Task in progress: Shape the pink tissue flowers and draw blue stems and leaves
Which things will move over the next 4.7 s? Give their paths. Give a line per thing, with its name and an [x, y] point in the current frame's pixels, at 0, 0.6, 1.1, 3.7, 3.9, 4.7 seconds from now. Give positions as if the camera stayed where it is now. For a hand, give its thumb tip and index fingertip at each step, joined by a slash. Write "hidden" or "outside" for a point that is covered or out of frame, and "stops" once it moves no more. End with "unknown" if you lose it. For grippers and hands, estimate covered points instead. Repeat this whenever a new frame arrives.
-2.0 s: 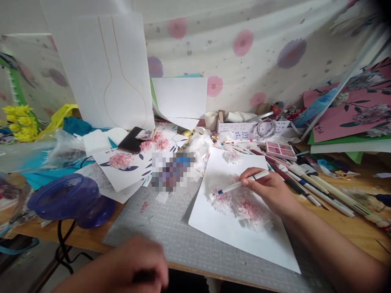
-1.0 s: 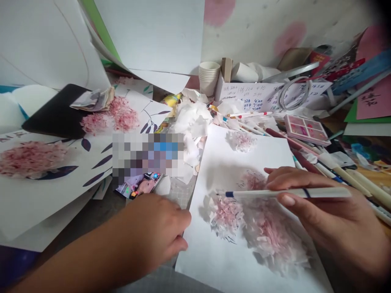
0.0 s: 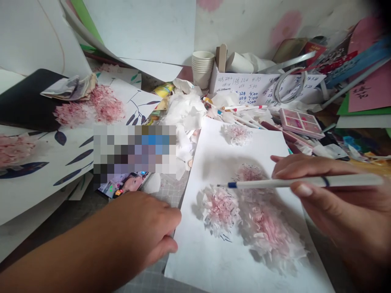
white pen with blue trim: [302, 182] [285, 192] [282, 189] hidden [309, 206] [316, 192]
left hand: [164, 241]/[158, 248] [167, 243]/[159, 246] [167, 244]/[159, 245] [161, 246]/[156, 248] [160, 242]/[154, 246] [177, 239]/[165, 229]
right hand: [287, 183]/[284, 180] [264, 193]/[265, 191] [267, 189]/[269, 191] unknown

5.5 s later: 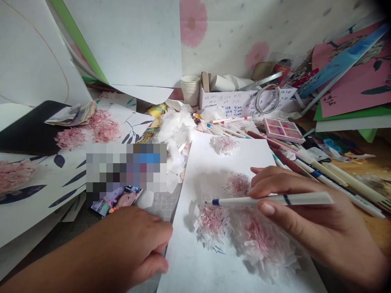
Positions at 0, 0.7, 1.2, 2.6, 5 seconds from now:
white pen with blue trim: [270, 200] [295, 198] [305, 197] [311, 212] [286, 217]
left hand: [156, 267]/[148, 263] [155, 261]/[140, 257] [155, 259]/[134, 256] [156, 259]/[137, 257] [161, 264]/[147, 261]
right hand: [255, 199]/[258, 205] [272, 192]/[282, 209] [277, 190]/[291, 204] [278, 208]/[294, 228] [273, 219]/[270, 218]

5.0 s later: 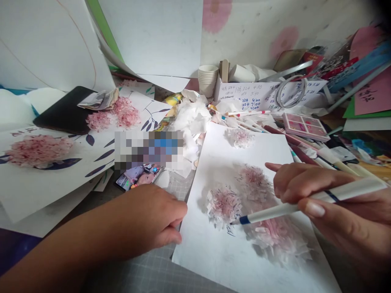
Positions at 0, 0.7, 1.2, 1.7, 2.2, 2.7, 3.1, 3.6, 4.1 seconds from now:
white pen with blue trim: [305, 203] [294, 207] [283, 211] [291, 203] [289, 187] [294, 182] [281, 188] [286, 174] [283, 188]
right hand: [291, 203]/[287, 204] [277, 210]/[273, 209] [274, 215]/[269, 210] [274, 211]/[272, 205] [284, 183]/[284, 187] [292, 181]/[286, 181] [280, 185]/[274, 182] [284, 174]/[279, 176] [279, 179]/[277, 181]

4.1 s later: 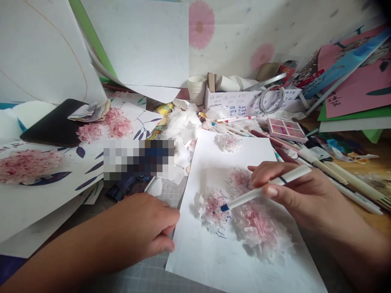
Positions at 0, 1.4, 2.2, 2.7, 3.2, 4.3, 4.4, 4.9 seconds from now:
white pen with blue trim: [265, 189] [261, 188] [275, 179] [277, 175] [265, 190] [266, 189] [271, 189] [269, 193]
left hand: [166, 245]/[156, 243] [165, 244]/[157, 243] [165, 243]/[154, 242] [154, 249]/[152, 246] [154, 260]/[153, 253] [164, 246]/[154, 238] stops
right hand: [261, 180]/[260, 182] [256, 185]/[258, 189] [268, 172]/[267, 179] [272, 170]/[270, 169] [264, 202]/[260, 184] [258, 191]/[259, 188] [262, 191]/[262, 188] [263, 193]/[266, 193]

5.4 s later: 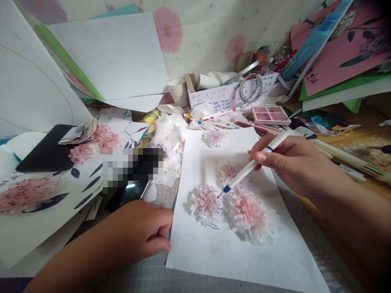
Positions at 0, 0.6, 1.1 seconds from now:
white pen with blue trim: [254, 163] [253, 157] [268, 139]
right hand: [248, 155]/[252, 166] [250, 149]/[251, 158] [266, 133]/[265, 140]

